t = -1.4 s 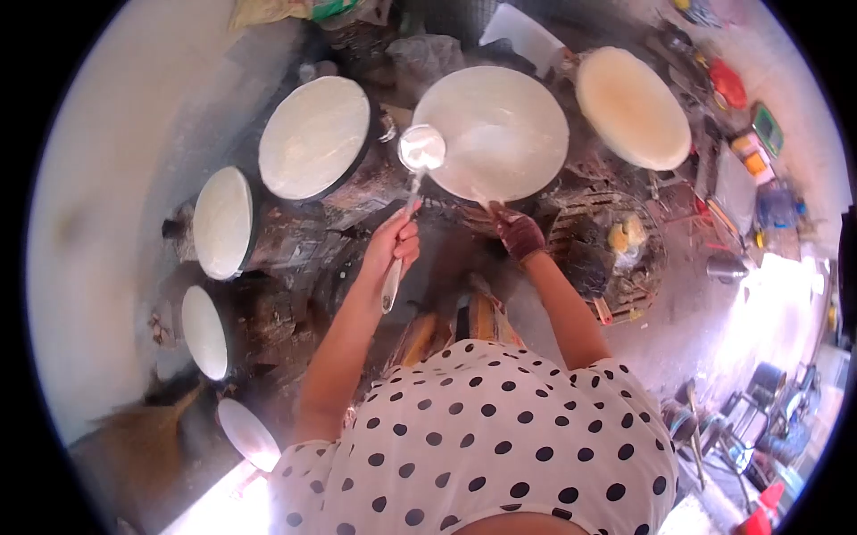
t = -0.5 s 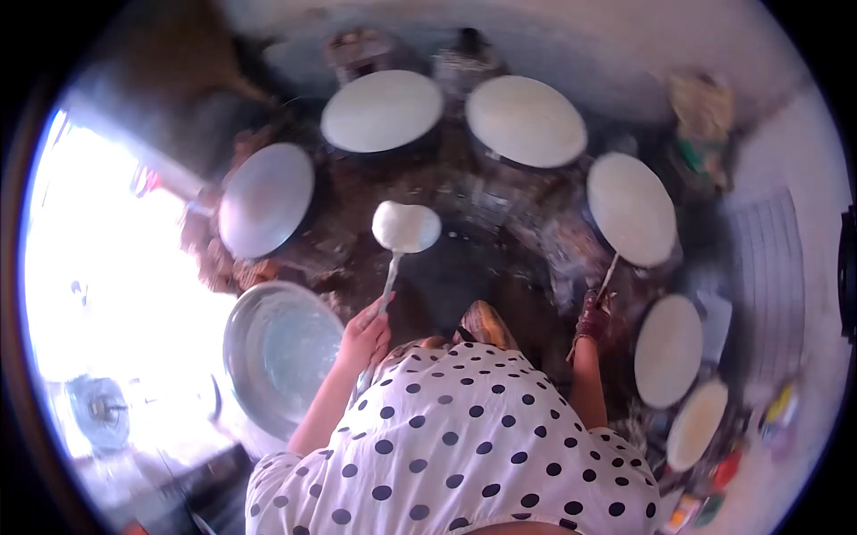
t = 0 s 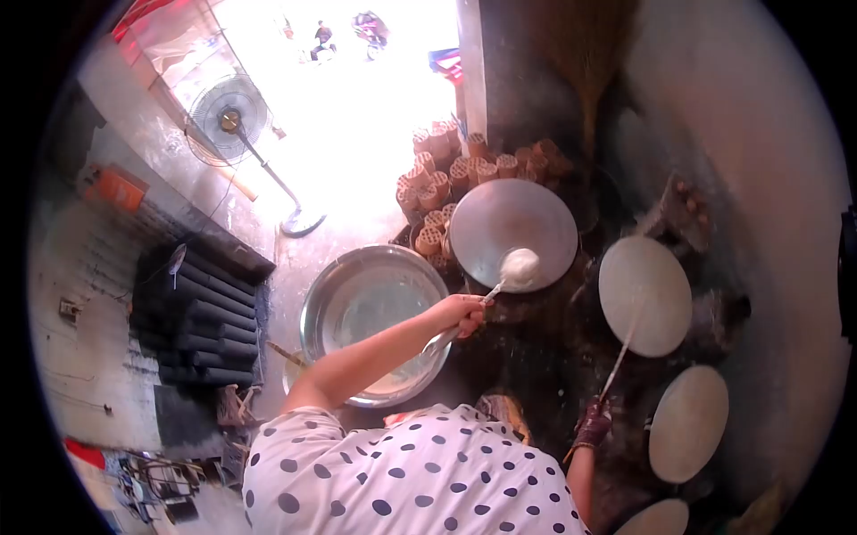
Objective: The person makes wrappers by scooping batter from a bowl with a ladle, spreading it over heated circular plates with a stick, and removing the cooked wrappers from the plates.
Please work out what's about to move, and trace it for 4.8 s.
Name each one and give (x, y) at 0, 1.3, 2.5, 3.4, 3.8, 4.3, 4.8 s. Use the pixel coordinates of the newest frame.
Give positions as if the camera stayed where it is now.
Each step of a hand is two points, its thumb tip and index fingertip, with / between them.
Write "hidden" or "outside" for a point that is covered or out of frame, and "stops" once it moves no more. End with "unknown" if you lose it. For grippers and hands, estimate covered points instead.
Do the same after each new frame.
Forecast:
metal ladle: (487, 297) (504, 167) (410, 294) (409, 305) (413, 309) (421, 321) (411, 332)
flat spreading stick with wooden handle: (620, 358) (559, 237) (542, 228) (536, 224) (529, 223) (511, 248) (543, 275)
left hand: (485, 299)/(491, 300) (496, 194)/(495, 183) (408, 314)/(413, 304) (407, 322)/(412, 315) (411, 324)/(415, 318) (421, 338)/(425, 332) (408, 349)/(413, 342)
right hand: (600, 396)/(598, 396) (553, 276)/(562, 270) (550, 247)/(551, 240) (550, 249)/(550, 237) (547, 245)/(543, 232) (551, 259)/(547, 245) (568, 298)/(567, 283)

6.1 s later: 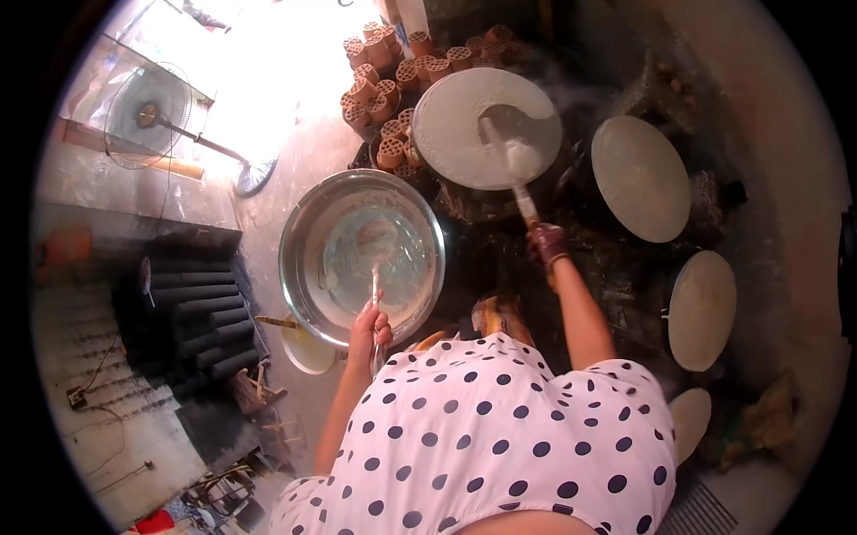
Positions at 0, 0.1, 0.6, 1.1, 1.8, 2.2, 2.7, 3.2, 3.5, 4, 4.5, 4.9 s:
metal ladle: (375, 285) (380, 274) (409, 245) (407, 250) (413, 257) (419, 251) (437, 214) (459, 176) (434, 180) (368, 322) (368, 306) (369, 301)
flat spreading stick with wooden handle: (517, 185) (539, 169) (555, 144) (559, 140) (513, 143) (529, 157) (528, 161) (488, 181) (505, 193) (421, 266) (395, 303) (389, 313)
left hand: (375, 306)/(382, 292) (380, 297)/(387, 284) (408, 267)/(413, 256) (405, 274)/(411, 262) (413, 285)/(418, 271) (420, 280)/(424, 267) (435, 227)/(441, 219) (465, 181)/(468, 179) (429, 207)/(438, 192) (372, 320)/(376, 321) (378, 324)/(375, 326) (379, 324)/(371, 314)
right hand: (531, 224)/(529, 231) (550, 211)/(548, 219) (569, 175)/(566, 188) (556, 182)/(560, 174) (537, 173)/(536, 168) (547, 180)/(544, 168) (548, 181)/(545, 169) (512, 223)/(511, 214) (523, 222)/(522, 209) (456, 305)/(456, 289) (410, 325)/(420, 326) (416, 355)/(423, 349)

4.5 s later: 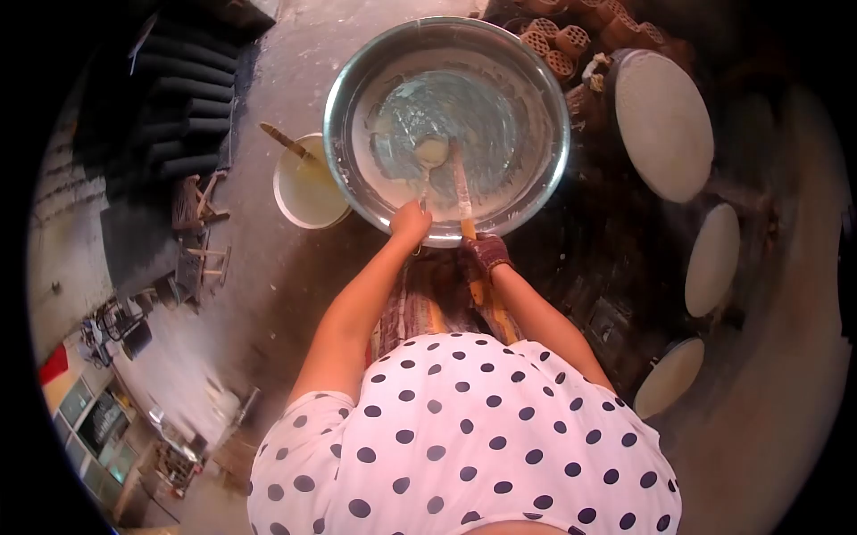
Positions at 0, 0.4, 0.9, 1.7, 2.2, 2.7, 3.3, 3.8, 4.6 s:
metal ladle: (426, 185) (440, 183) (467, 203) hidden hidden hidden hidden hidden hidden
round wrapper with browned center: (712, 259) (712, 259) (712, 259) (668, 374) (603, 507) outside (416, 519) (411, 510) (411, 510)
round pale wrapper: (669, 379) (669, 379) (669, 379) (669, 379) (669, 379) (669, 379) (669, 379) (669, 379) (596, 466)
left hand: (428, 212)/(419, 212) (437, 216)/(430, 197) (469, 216)/(460, 191) (590, 324)/(608, 314) (603, 337)/(608, 333) (574, 404)/(578, 399) (546, 418)/(548, 412) (558, 375)/(560, 367) (566, 355)/(564, 349)
right hand: (466, 236)/(468, 240) (475, 283)/(479, 276) (626, 403)/(626, 406) (676, 413)/(672, 413) (545, 527)/(541, 528) outside (413, 507)/(416, 509) (573, 477)/(574, 483) (584, 496)/(581, 495)

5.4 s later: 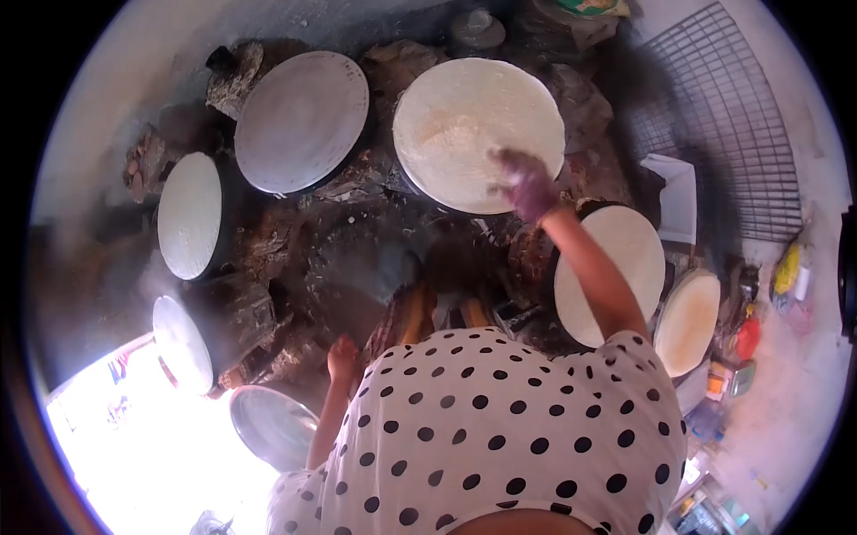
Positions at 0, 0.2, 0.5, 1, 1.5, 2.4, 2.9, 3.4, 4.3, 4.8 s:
round pale wrapper: (478, 134) (475, 134) (476, 127) (663, 135) (697, 329) (684, 325) stops
dirty brown glove rag: hidden hidden hidden hidden hidden (592, 414) (592, 414) (592, 414) (554, 385) (433, 307)
left hand: (347, 344)/(348, 336) (345, 349)/(346, 342) (343, 348)/(343, 341) (348, 331)/(349, 327) (416, 292)/(417, 286) (460, 315)/(462, 307) (524, 384)/(523, 373) (559, 419)/(556, 406) (559, 437)/(560, 412) (419, 312)/(429, 307)
right hand: (492, 185)/(495, 150) (484, 207)/(482, 186) (494, 183)/(495, 172) (726, 190)/(723, 191) (677, 358)/(675, 366) (559, 453)/(555, 450) (597, 451)/(598, 448) (588, 437)/(596, 428) (596, 421)/(580, 402) (452, 307)/(435, 306)

